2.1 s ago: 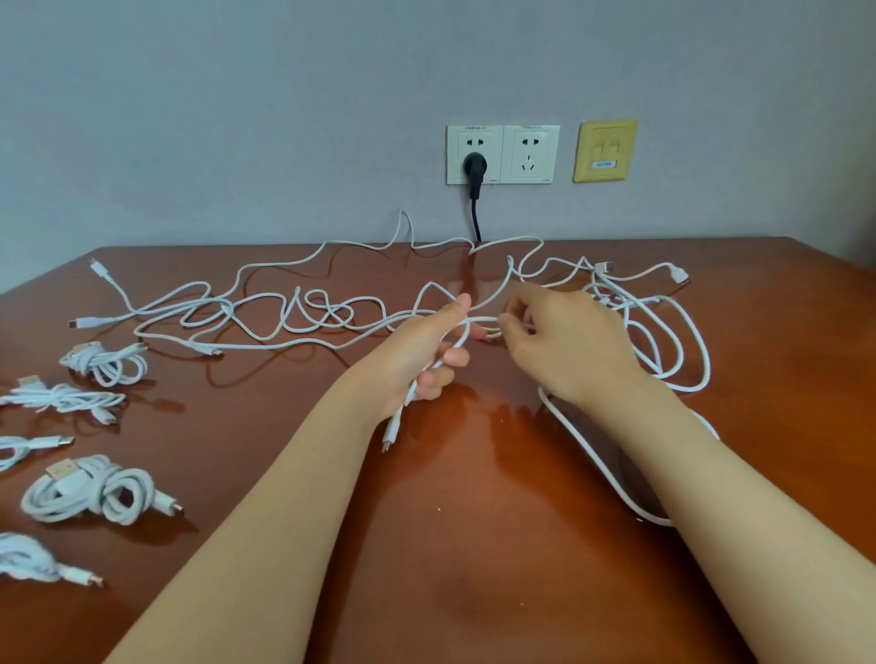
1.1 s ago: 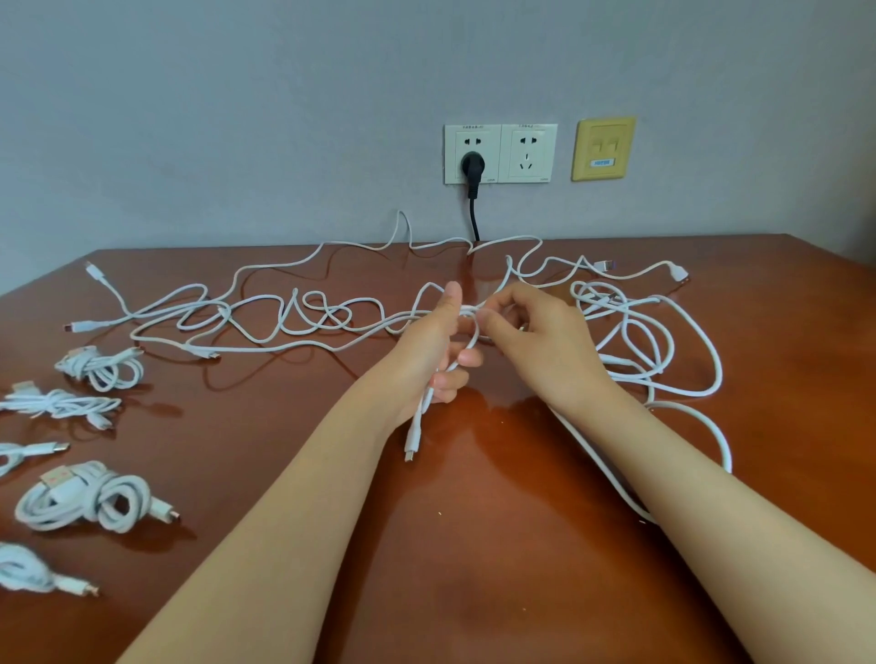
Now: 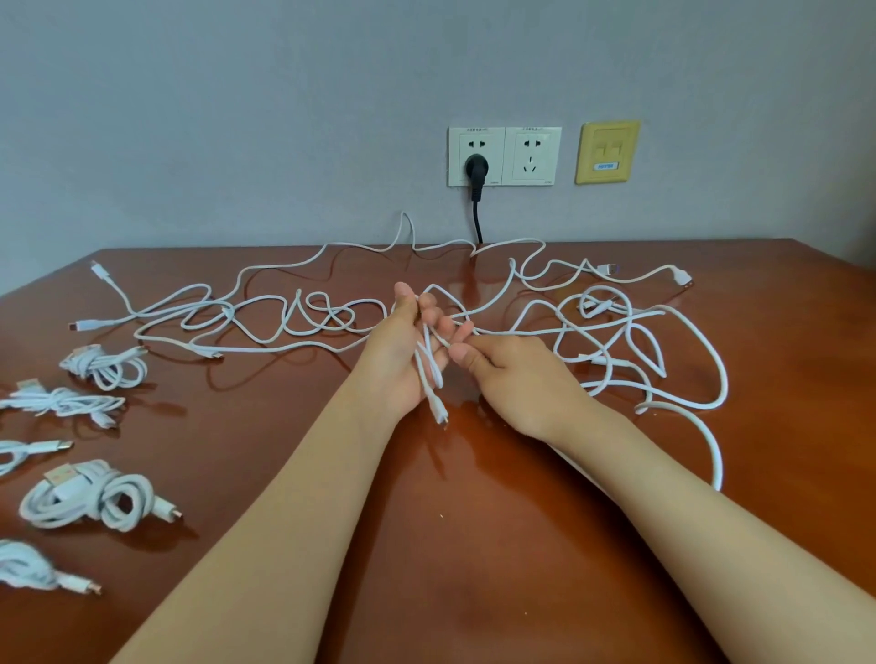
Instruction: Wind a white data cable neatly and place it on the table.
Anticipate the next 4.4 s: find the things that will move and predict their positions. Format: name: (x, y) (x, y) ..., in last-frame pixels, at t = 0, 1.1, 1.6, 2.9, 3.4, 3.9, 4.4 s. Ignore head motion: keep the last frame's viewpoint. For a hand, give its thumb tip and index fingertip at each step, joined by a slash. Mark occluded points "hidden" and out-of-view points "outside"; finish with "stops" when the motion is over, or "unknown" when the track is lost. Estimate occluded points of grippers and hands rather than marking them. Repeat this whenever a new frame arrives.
white data cable: (430, 353) (402, 352) (408, 356) (443, 355) (456, 349) (454, 381) (459, 374)
left hand: (401, 280)/(430, 302) (381, 264)/(406, 294) (394, 268)/(421, 305) (463, 281)/(449, 354) (495, 341)/(470, 377) (510, 327)/(493, 384) (505, 394)/(504, 383)
right hand: (449, 340)/(451, 372) (419, 378)/(436, 368) (434, 378)/(417, 381) (479, 348)/(487, 354) (494, 326)/(486, 336) (477, 337)/(483, 354) (479, 333)/(481, 344)

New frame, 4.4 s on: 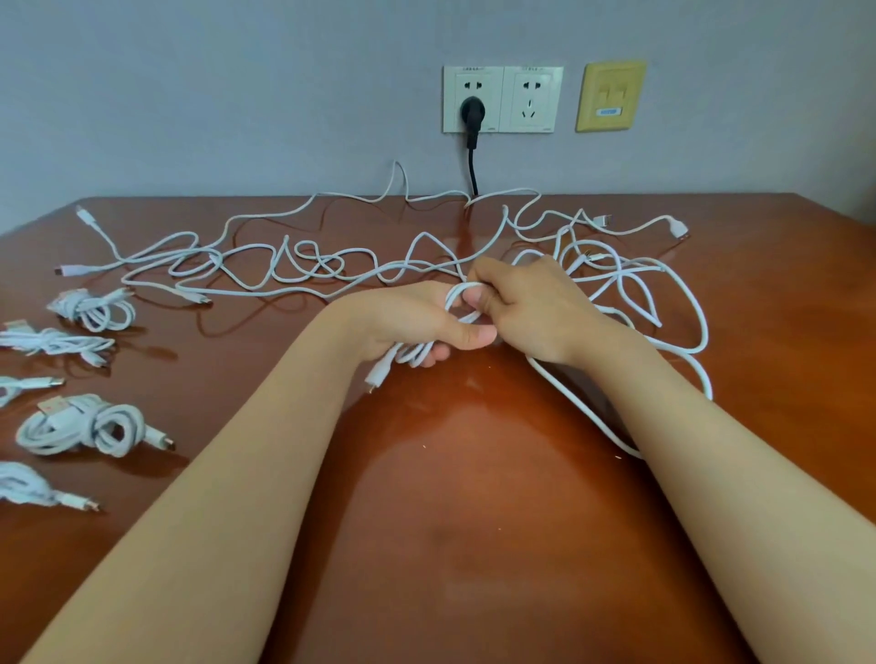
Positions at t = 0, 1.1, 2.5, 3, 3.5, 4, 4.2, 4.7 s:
white data cable: (446, 318) (432, 275) (424, 317) (423, 306) (422, 297) (425, 267) (427, 261) (394, 278)
left hand: (492, 337)/(490, 327) (444, 252)/(469, 267) (431, 222)/(466, 299) unknown
right hand: (467, 277)/(470, 289) (454, 290)/(461, 303) (422, 299)/(459, 262) unknown

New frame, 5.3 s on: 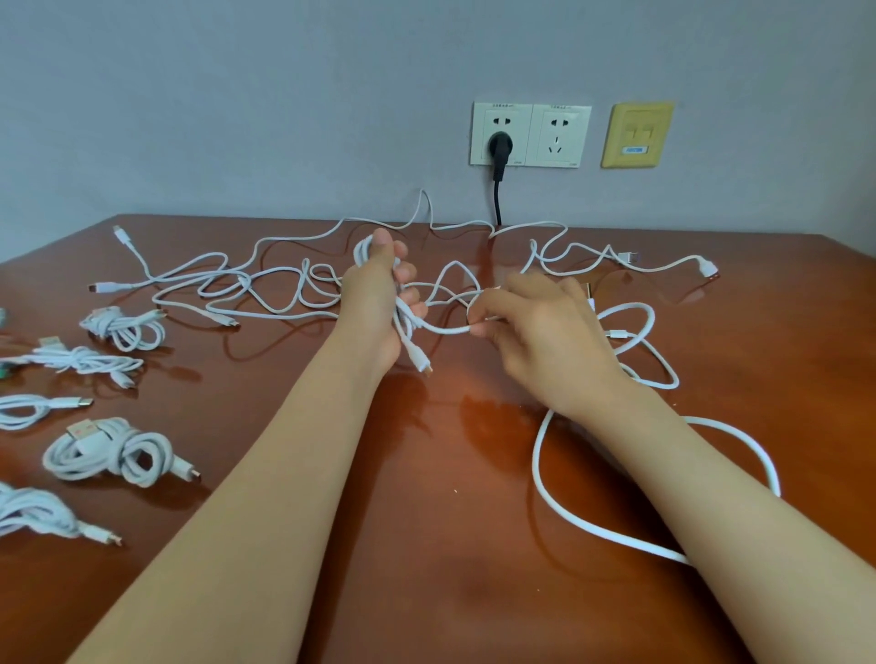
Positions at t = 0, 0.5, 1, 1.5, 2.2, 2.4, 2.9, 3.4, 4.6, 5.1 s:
white data cable: (404, 312) (447, 356) (462, 353) (410, 301) (445, 311) (455, 308) (458, 308) (411, 303) (460, 361) (464, 331)
left hand: (381, 228)/(405, 251) (483, 255)/(490, 314) (521, 357)/(513, 366) (431, 250)/(451, 257) (483, 281)/(503, 287) (492, 280)/(516, 283) (480, 287)/(489, 313) (403, 244)/(421, 260) unknown
right hand: (487, 326)/(479, 326) (442, 338)/(492, 307) (480, 321)/(502, 323) (516, 346)/(490, 317) (515, 291)/(505, 309) (507, 312)/(493, 331) (481, 318)/(475, 330) (477, 309)/(495, 328) (478, 320)/(517, 309) (540, 239)/(521, 284)

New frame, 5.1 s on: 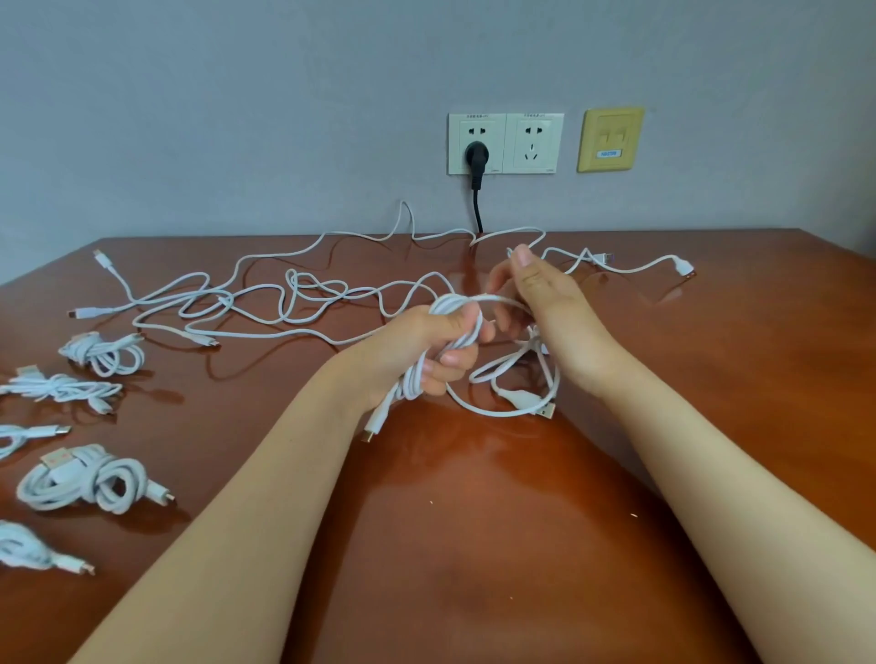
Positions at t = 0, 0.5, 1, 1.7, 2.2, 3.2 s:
white data cable: (438, 342) (394, 320) (372, 311) (423, 323) (419, 321) (444, 354)
left hand: (487, 303)/(491, 341) (389, 247)/(431, 262) (348, 242)/(376, 260) (422, 252)/(455, 287) (416, 260)/(439, 295) (463, 249)/(491, 316)
right hand: (508, 248)/(491, 293) (497, 304)/(487, 305) (499, 347)/(480, 341) (456, 316)/(459, 314) (437, 320)/(445, 320) (448, 305)/(478, 298)

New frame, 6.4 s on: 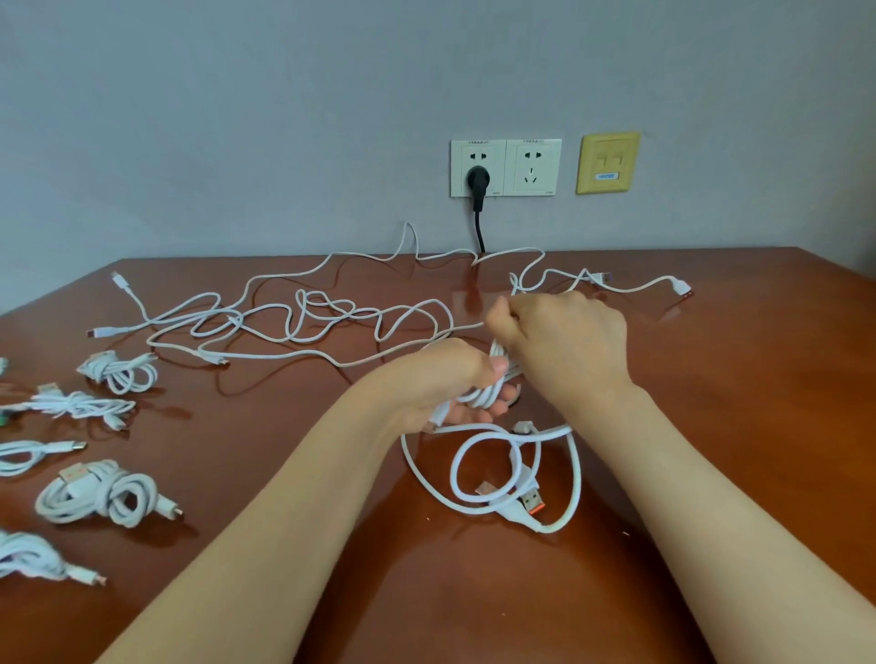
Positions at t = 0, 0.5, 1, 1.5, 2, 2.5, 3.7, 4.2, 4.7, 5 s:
white data cable: (485, 383) (470, 329) (488, 364) (525, 347) (483, 302) (465, 308) (518, 330) (454, 293) (476, 359) (504, 355)
left hand: (503, 365)/(517, 383) (453, 335)/(457, 349) (468, 371)/(462, 392) (501, 355)/(510, 378) (461, 309)/(469, 330) (445, 314)/(450, 304) (492, 339)/(513, 319) (437, 299)/(428, 290) (451, 363)/(465, 333) (473, 364)/(487, 339)
right hand: (499, 286)/(510, 311) (491, 300)/(492, 350) (477, 330)/(477, 339) (513, 311)/(520, 333) (491, 313)/(486, 347) (459, 350)/(452, 346) (516, 340)/(509, 328) (452, 363)/(463, 383) (468, 322)/(470, 322) (481, 325)/(502, 311)

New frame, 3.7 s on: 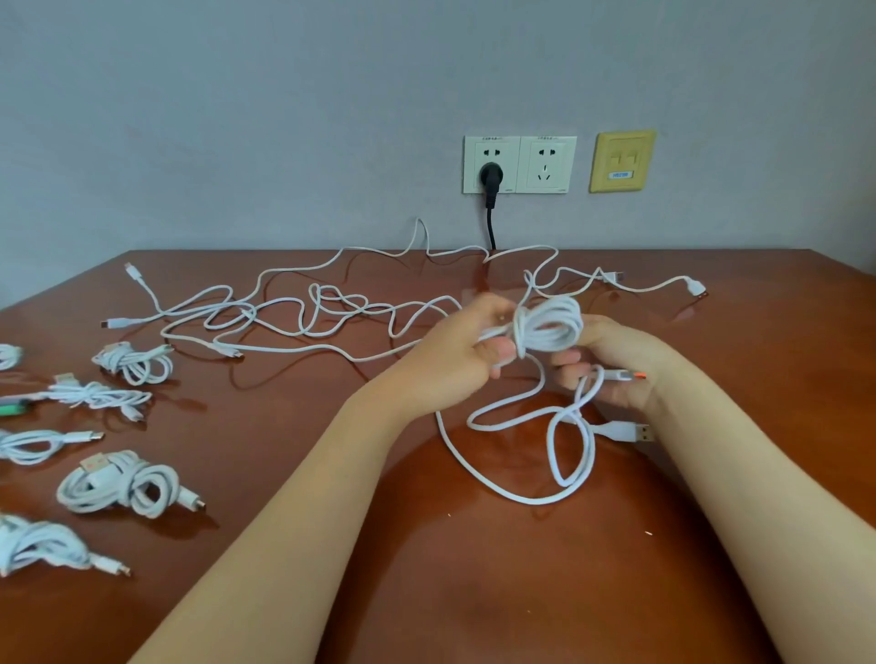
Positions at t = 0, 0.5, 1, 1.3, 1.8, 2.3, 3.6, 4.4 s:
white data cable: (537, 327) (473, 289) (494, 355) (522, 352) (528, 302) (490, 339) (497, 342) (495, 346)
left hand: (511, 336)/(532, 316) (455, 294)/(445, 286) (468, 359)/(483, 329) (491, 361)/(505, 336) (465, 362)/(510, 313) (487, 275)/(497, 309) (489, 300)/(500, 310) (495, 309)/(504, 308)
right hand: (534, 338)/(528, 325) (469, 359)/(481, 379) (488, 318)/(489, 318) (500, 322)/(521, 308) (510, 282)/(491, 313) (488, 313)/(459, 328) (495, 305)/(493, 315) (502, 307)/(515, 334)

